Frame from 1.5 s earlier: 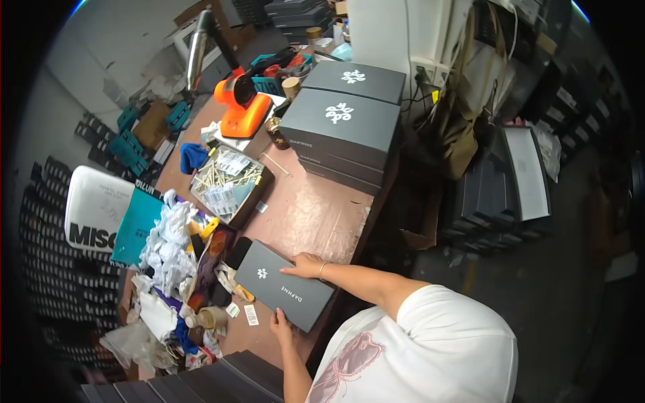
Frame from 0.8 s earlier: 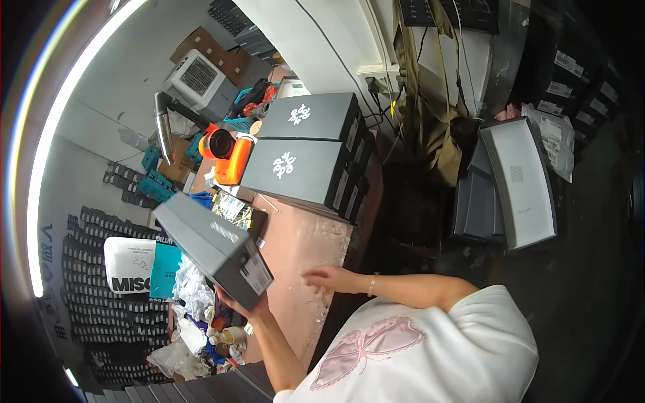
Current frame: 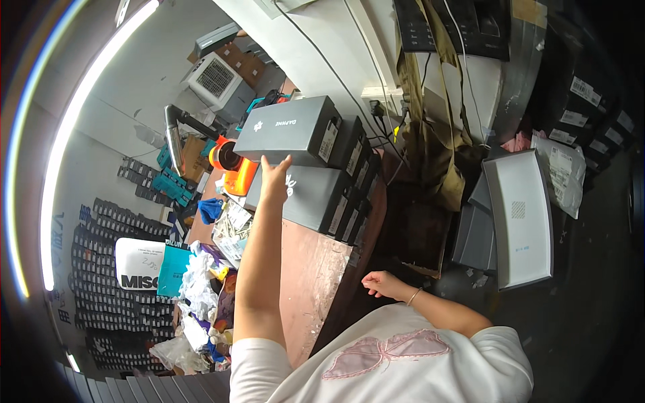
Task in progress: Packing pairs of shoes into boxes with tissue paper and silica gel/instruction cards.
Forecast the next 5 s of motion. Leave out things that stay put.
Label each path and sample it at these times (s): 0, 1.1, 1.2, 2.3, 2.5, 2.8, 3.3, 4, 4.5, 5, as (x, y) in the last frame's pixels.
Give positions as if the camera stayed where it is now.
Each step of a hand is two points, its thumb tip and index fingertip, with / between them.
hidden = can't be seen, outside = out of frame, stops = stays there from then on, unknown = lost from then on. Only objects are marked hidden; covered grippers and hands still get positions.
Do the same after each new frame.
gray Daphne shoebox with small logo: (287, 131) (307, 114) (302, 112) (306, 116) stops
black flask: (243, 217) (243, 217) (243, 217) (302, 174) (297, 177) (265, 205) (278, 366) (267, 368) (268, 361) (256, 353)
gold flask lid: (234, 209) (234, 209) (234, 209) (296, 165) (291, 166) (260, 195) (277, 354) (264, 366) (263, 360) (249, 353)
left hand: (288, 158)/(263, 159) (317, 350)/(317, 348) (317, 351)/(316, 348) (309, 349)/(309, 350) (308, 344)/(308, 345) (277, 335)/(272, 331) (264, 374)/(252, 344) (258, 383)/(237, 358) (258, 379)/(236, 348) (243, 363)/(214, 362)
right hand: (364, 282)/(362, 282) (303, 115)/(301, 97) (291, 136)/(286, 119) (284, 182)/(302, 169) (279, 183)/(296, 169) (252, 219)/(255, 196) (287, 368)/(265, 352) (275, 371)/(253, 364) (278, 363)/(253, 357) (264, 367)/(235, 352)

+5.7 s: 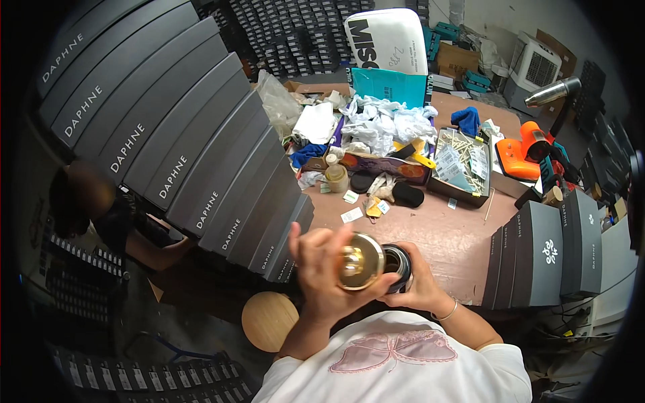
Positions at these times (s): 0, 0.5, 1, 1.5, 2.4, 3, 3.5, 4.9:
black flask: (394, 269) (415, 295) (427, 304) (441, 316) (440, 304) (437, 305) (434, 306) hidden
gold flask lid: (357, 262) (295, 265) (312, 260) (315, 254) (321, 255) (323, 254) stops
left hand: (393, 282)/(349, 231) (318, 272)/(294, 245) (334, 267)/(311, 241) (336, 263)/(313, 235) (342, 264)/(321, 236) (342, 261)/(323, 234) (344, 264)/(324, 235) (347, 264)/(328, 232)
right hand: (382, 299)/(392, 248) (403, 321)/(423, 257) (422, 319)/(446, 309) (434, 338)/(467, 350) (440, 352)/(473, 347) unknown

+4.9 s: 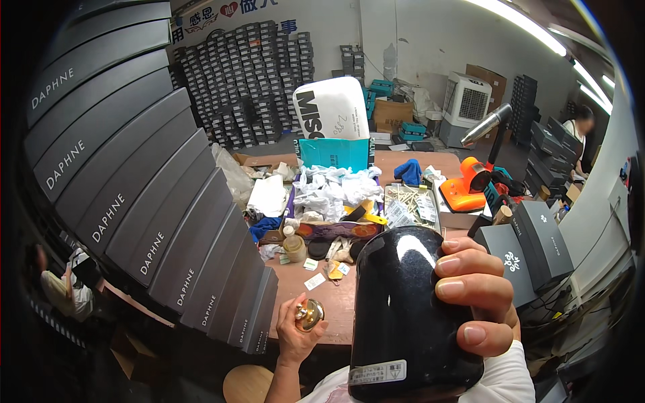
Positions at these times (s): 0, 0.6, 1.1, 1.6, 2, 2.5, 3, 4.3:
black flask: hidden (437, 307) (420, 303) (403, 318) (422, 323) (436, 239) (471, 217) hidden
gold flask lid: (307, 315) (322, 305) (318, 311) (404, 305) (432, 306) (447, 230) (475, 209) hidden
left hand: (329, 322)/(303, 296) (343, 316)/(317, 285) (323, 347)/(311, 286) (406, 336)/(394, 295) (408, 330)/(415, 272) (350, 288)/(340, 274) (348, 311)/(340, 299) (283, 376)/(267, 361)

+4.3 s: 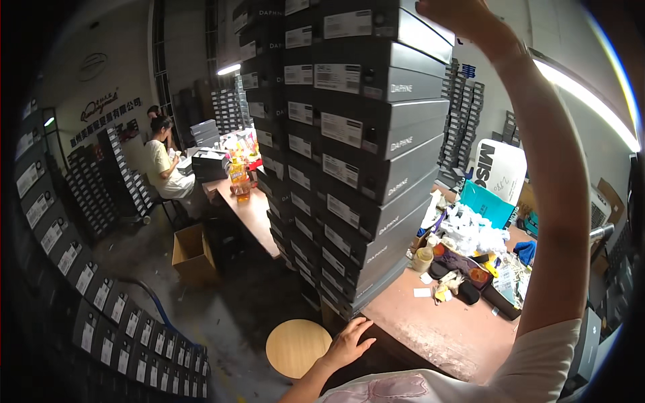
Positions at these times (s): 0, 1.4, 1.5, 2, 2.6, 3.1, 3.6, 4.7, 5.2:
gray shoebox lid with white logo: (428, 20) (459, 332) (473, 323) (428, 310) (427, 304) stops
gray shoebox base: (388, 25) (453, 337) (470, 324) stops
beige high heel with buckle: hidden hidden hidden (473, 315) (482, 320) (494, 321) stops
beige high heel with buckle: hidden hidden hidden (449, 344) (449, 344) (449, 344) (456, 332) (437, 338) (433, 332)
crumpled tissue wad: hidden hidden hidden (454, 343) (465, 339) (423, 307) (418, 303) stops
white tissue wrap: hidden hidden hidden (475, 314) (475, 314) (475, 314) (483, 311) (478, 289) (498, 287)
left hand: (375, 339)/(372, 321) (427, 343)/(422, 347) (437, 334)/(434, 340) (410, 326)/(413, 306) (468, 332)/(477, 313) (422, 303)/(423, 298) (445, 336)/(442, 331) (437, 320)/(439, 329) (435, 320)/(441, 335)
right hand: (420, 6)/outside (450, 363)/(449, 366) (468, 352)/(461, 358) (460, 342)/(469, 334) (477, 331)/(473, 330) (491, 329)/(489, 327) (443, 347)/(448, 347) (441, 327)/(445, 320) (485, 322)/(484, 322)

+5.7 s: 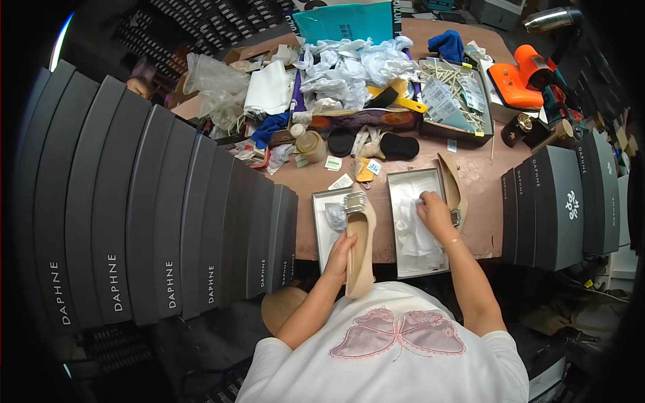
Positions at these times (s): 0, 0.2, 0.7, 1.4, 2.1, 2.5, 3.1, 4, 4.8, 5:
beige high heel with buckle: (453, 189) (453, 189) (459, 189) (424, 229) (417, 241) (417, 241) (468, 201) (468, 211) stops
beige high heel with buckle: (359, 242) (316, 251) (359, 242) (378, 236) (374, 251) (375, 249) (344, 230) (353, 226) (364, 242) (367, 243)
white tissue wrap: (418, 224) (430, 216) stops
white tissue sheet: hidden hidden hidden hidden hidden hidden hidden (322, 241) (357, 281) (354, 280)
left hand: (352, 238)/(358, 231) (323, 236)/(336, 226) (361, 236)/(381, 245) (390, 233)/(401, 236) (385, 245)/(397, 246) (387, 240)/(399, 245) (337, 229)/(330, 216) (314, 244)/(306, 226) (362, 256)/(361, 244) (362, 252)/(361, 242)
right hand: (418, 211)/(420, 203) (426, 210)/(428, 194) (466, 192)/(471, 172) (423, 252)/(419, 234) (427, 257)/(409, 242) (427, 258)/(411, 239) (453, 207)/(461, 192) (425, 222)/(418, 208) (369, 243)/(368, 236) (368, 235)/(370, 230)

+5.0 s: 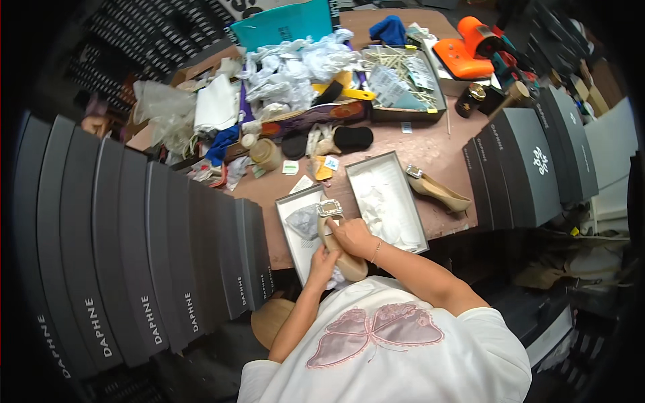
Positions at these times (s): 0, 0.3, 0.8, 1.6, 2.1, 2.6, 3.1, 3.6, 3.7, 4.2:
beige high heel with buckle: (436, 190) (436, 190) (436, 190) (391, 229) (374, 245) (377, 245) (385, 201) stops
beige high heel with buckle: (340, 240) (317, 231) (311, 228) stops
white tissue sheet: (334, 279) (346, 276) (366, 271) (378, 260) (359, 278) (360, 275) (363, 237) (375, 248) (367, 243) (351, 224)
white foam toe insert: (334, 225) (312, 222) stops
white foam toe insert: hidden hidden (441, 196) (409, 227) (368, 228) (370, 220) (378, 191) stops
left hand: (336, 249)/(334, 239) (319, 231)/(307, 217) (389, 246)/(382, 243) (374, 219)/(395, 210) (361, 236)/(378, 232) (366, 234)/(384, 237) (357, 216)/(356, 209) (333, 246)/(336, 232) (327, 237)/(324, 224) (338, 226)/(338, 223)
right hand: (339, 231)/(340, 226) (391, 228)/(391, 223) (444, 205)/(444, 200) (416, 223)/(413, 225) (373, 245)/(372, 236) (382, 228)/(383, 218) (399, 210)/(394, 193) (375, 240)/(373, 236) (374, 238)/(372, 233) (362, 226)/(361, 205)

